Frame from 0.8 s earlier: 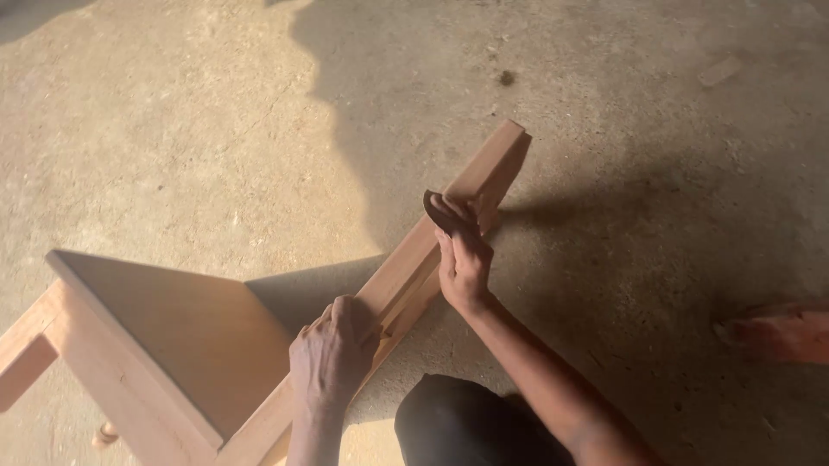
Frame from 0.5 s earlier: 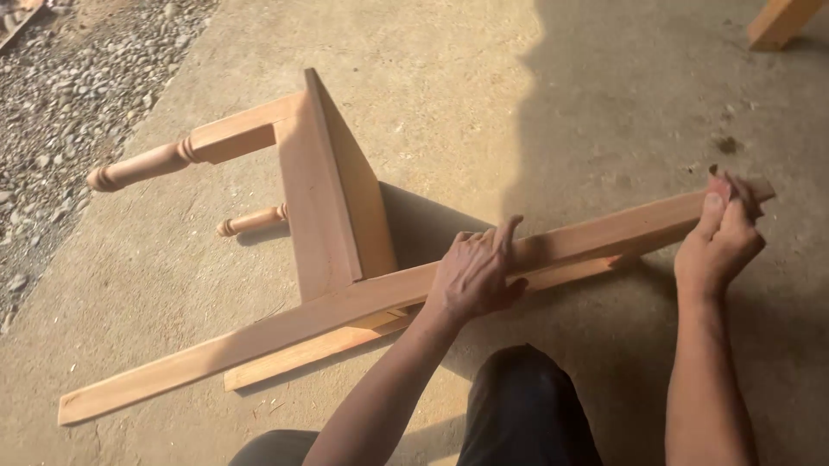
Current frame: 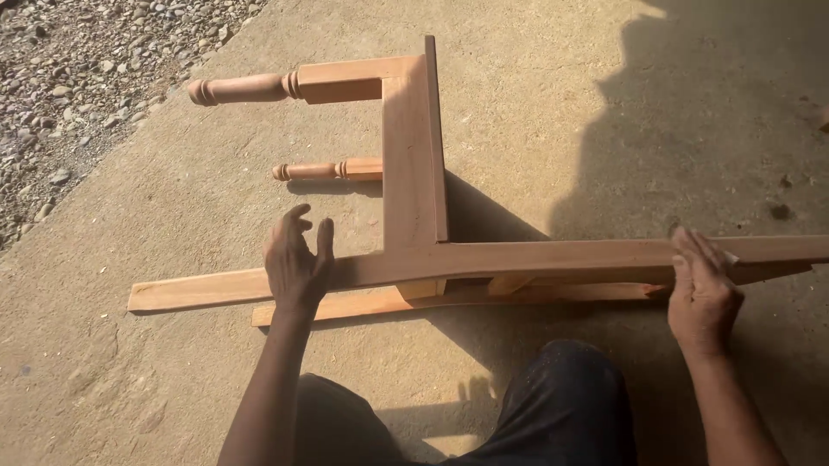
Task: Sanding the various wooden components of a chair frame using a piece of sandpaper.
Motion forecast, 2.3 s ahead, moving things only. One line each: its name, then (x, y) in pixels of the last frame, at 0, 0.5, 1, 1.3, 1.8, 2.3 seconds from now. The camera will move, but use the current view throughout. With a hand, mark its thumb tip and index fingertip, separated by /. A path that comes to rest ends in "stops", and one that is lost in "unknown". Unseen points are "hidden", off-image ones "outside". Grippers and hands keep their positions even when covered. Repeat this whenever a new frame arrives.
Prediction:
piece of sandpaper: (706, 251) (434, 162) (421, 144) (432, 188) (431, 200) (434, 195)
left hand: (336, 222)/(317, 211) (347, 226)/(332, 241) (345, 227)/(332, 249) (346, 227)/(335, 253) stops
right hand: (669, 260)/(665, 242) (436, 171)/(432, 152) (421, 159)/(418, 150) (428, 196)/(424, 185) (426, 208)/(422, 191) (429, 204)/(424, 189)

